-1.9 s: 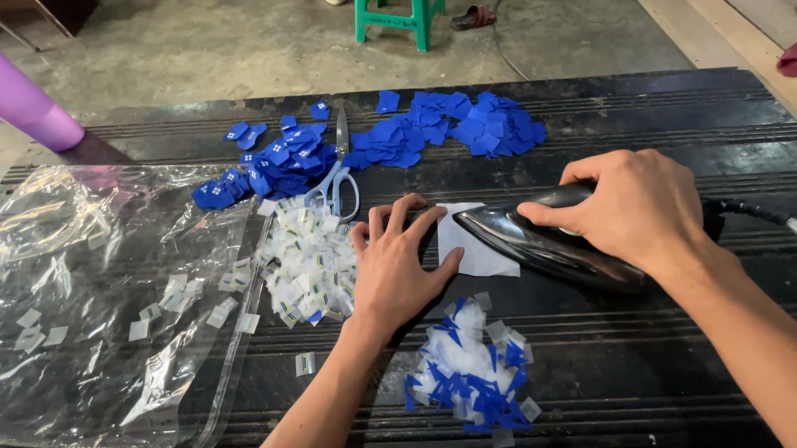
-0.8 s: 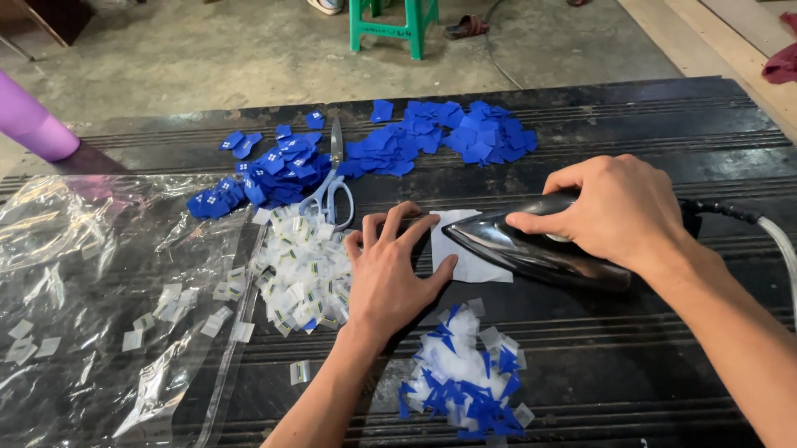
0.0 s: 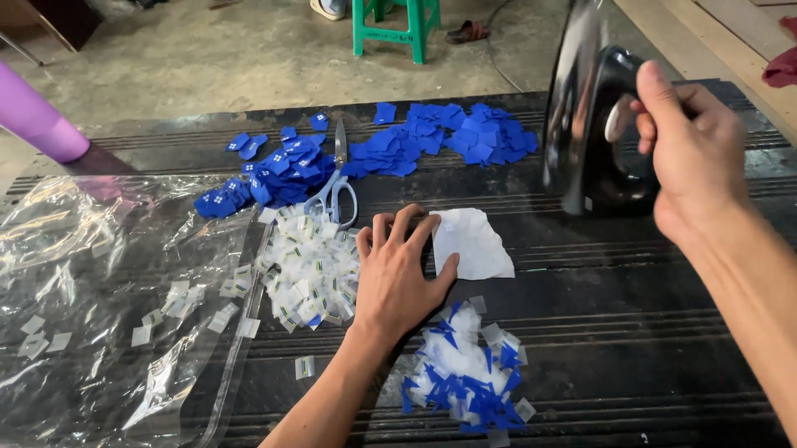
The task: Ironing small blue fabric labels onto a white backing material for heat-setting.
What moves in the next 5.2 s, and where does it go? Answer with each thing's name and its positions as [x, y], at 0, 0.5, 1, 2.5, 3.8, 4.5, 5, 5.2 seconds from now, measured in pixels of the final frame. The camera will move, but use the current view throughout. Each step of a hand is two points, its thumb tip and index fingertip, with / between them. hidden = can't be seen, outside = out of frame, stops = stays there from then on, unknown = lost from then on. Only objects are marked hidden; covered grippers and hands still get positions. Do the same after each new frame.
white pressing sheet: [471, 244] [471, 244] [469, 236] [468, 233] [453, 208] [454, 210] stops
left hand: [457, 256]/[438, 223] [482, 284]/[459, 254] [455, 263]/[453, 257] [453, 257]/[459, 260] [434, 232]/[431, 219] stops
right hand: [645, 69]/[646, 111] [643, 112]/[643, 124] [661, 163]/[663, 168] [318, 264]/[310, 258] [461, 253]/[462, 245] [461, 253]/[463, 251] stops

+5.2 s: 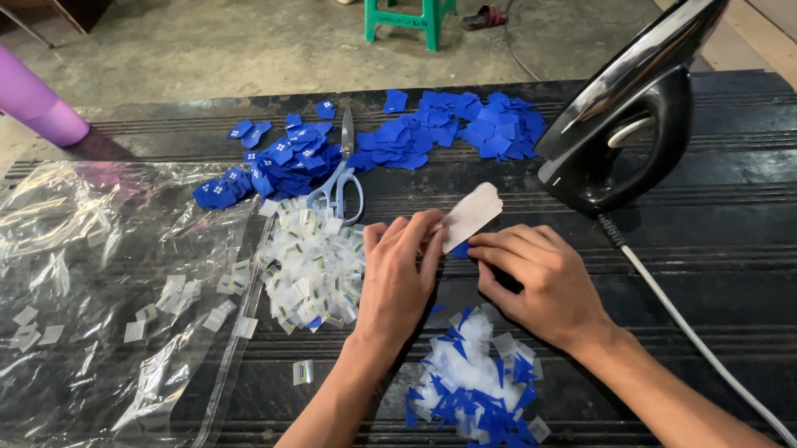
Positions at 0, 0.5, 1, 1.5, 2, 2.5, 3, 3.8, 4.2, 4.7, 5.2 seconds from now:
white pressing sheet: [470, 215] [477, 202] [406, 185] [394, 187] [387, 191] stops
small blue fabric label: [461, 249] [460, 244] [469, 233] [469, 233] [472, 232] [474, 231] [468, 223] [468, 227] [469, 224] [467, 225] [461, 230]
clear backing film square: hidden hidden [470, 226] [470, 225] [473, 225] [476, 226] [470, 220] [468, 215] [472, 213] [489, 212] [501, 345]
left hand: [444, 233]/[445, 224] [446, 201]/[451, 194] [393, 205]/[395, 202] [414, 218]/[389, 220] [438, 235]/[437, 233] [470, 243]/[466, 238] [457, 233]/[457, 215] [460, 219]/[464, 213] [462, 217]/[465, 211] [453, 218]/[458, 211] [450, 224]/[457, 222]
right hand: [472, 261]/[471, 256] [477, 258]/[472, 255] [482, 249]/[479, 248] [483, 248]/[480, 248] [486, 244]/[484, 246] [479, 247]/[482, 244] [472, 227]/[488, 203] [471, 222]/[473, 216] [469, 222]/[472, 214] [487, 209]/[490, 204] [502, 349]/[497, 345]

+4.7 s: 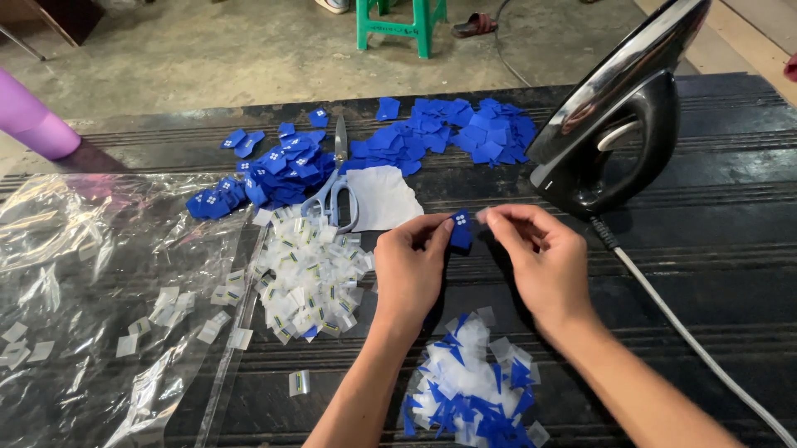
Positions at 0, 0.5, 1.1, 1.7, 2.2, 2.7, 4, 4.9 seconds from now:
small blue fabric label: [461, 230] [456, 235] [458, 239] [457, 242] [352, 177] hidden hidden hidden
clear backing film square: [482, 217] [498, 349] hidden hidden hidden hidden hidden hidden
left hand: [447, 223]/[451, 216] [444, 229]/[451, 227] [445, 235]/[449, 224] [445, 240]/[432, 220] [340, 177]/[352, 167] [381, 193]/[386, 175] [446, 244]/[458, 244] [437, 249]/[458, 250]
right hand: [481, 214]/[483, 208] [499, 353]/[493, 349] [465, 249]/[466, 222] [498, 214]/[476, 196] [490, 220]/[470, 212] [477, 233]/[463, 228] [474, 231]/[477, 221] [472, 238]/[475, 227]

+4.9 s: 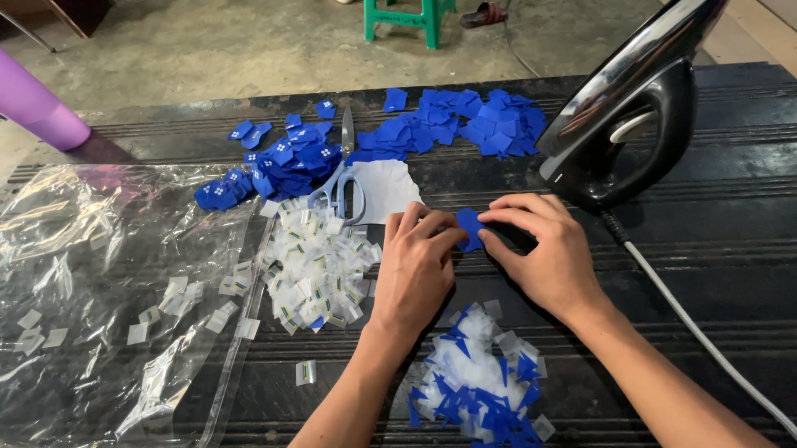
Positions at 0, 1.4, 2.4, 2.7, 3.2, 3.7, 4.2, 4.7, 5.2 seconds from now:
clear heat-transfer sticker: hidden [297, 234] [474, 217] [479, 222] [482, 218] [481, 216] [483, 216] [478, 224] [469, 232]
left hand: [444, 243]/[465, 244] [311, 227]/[317, 219] [464, 217]/[467, 207] [479, 229]/[480, 214] [477, 223]/[483, 210] [475, 219]/[472, 193] [448, 214]/[456, 198] [463, 243]/[463, 231] [465, 242]/[460, 226]

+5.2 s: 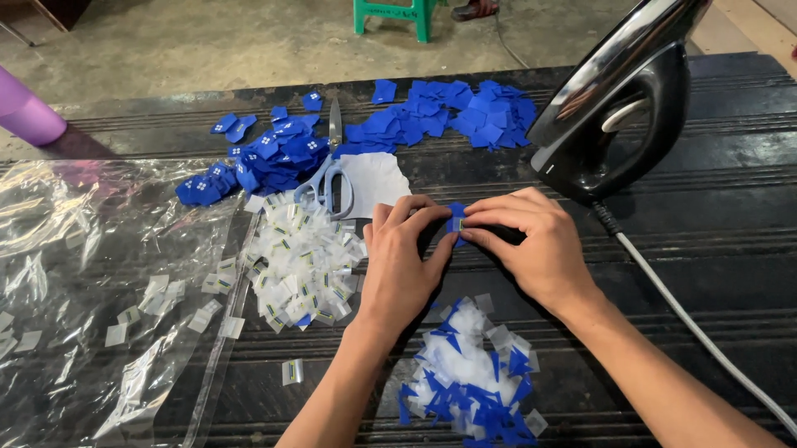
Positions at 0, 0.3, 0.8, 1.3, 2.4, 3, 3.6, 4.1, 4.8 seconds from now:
left hand: [455, 234]/[449, 218] [451, 239]/[449, 220] [453, 239]/[449, 218] [453, 239]/[449, 217] [453, 240]/[449, 219] [400, 227]/[394, 195] [387, 202]/[394, 199] [428, 234]/[424, 213] [393, 239]/[408, 190]
right hand: [461, 230]/[463, 224] [464, 228]/[463, 217] [465, 231]/[462, 216] [464, 232]/[464, 215] [465, 232]/[464, 212] [473, 216]/[477, 198] [480, 201]/[478, 196] [382, 262]/[360, 233] [444, 190]/[437, 178]

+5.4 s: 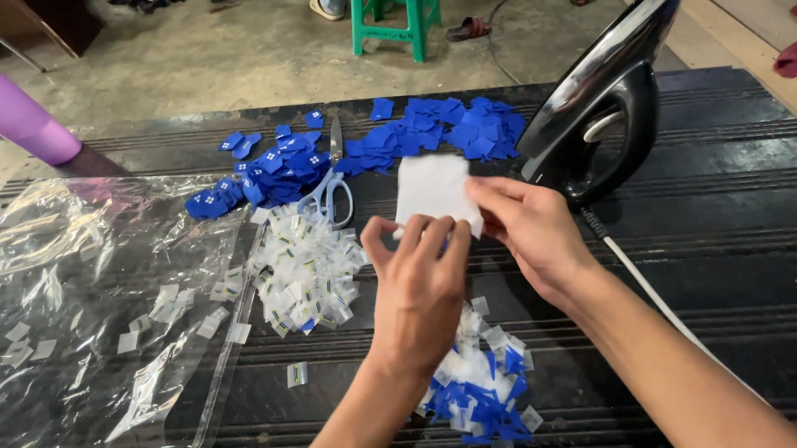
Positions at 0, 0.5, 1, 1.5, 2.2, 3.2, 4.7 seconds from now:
black electric iron: [594, 112] [594, 112] [594, 112] [594, 112] [594, 112] [582, 233] [581, 244]
white pressing sheet: [436, 195] [475, 228] [471, 232] stops
left hand: [453, 238]/[463, 232] [463, 248]/[450, 211] [461, 259]/[444, 224] [450, 253]/[443, 224] [452, 252]/[442, 219] stops
right hand: [466, 180]/[459, 185] [484, 227]/[494, 206] [473, 238]/[472, 211] [469, 246]/[470, 224] [616, 141]/[678, 153] [534, 176]/[595, 203] [516, 207]/[580, 219]

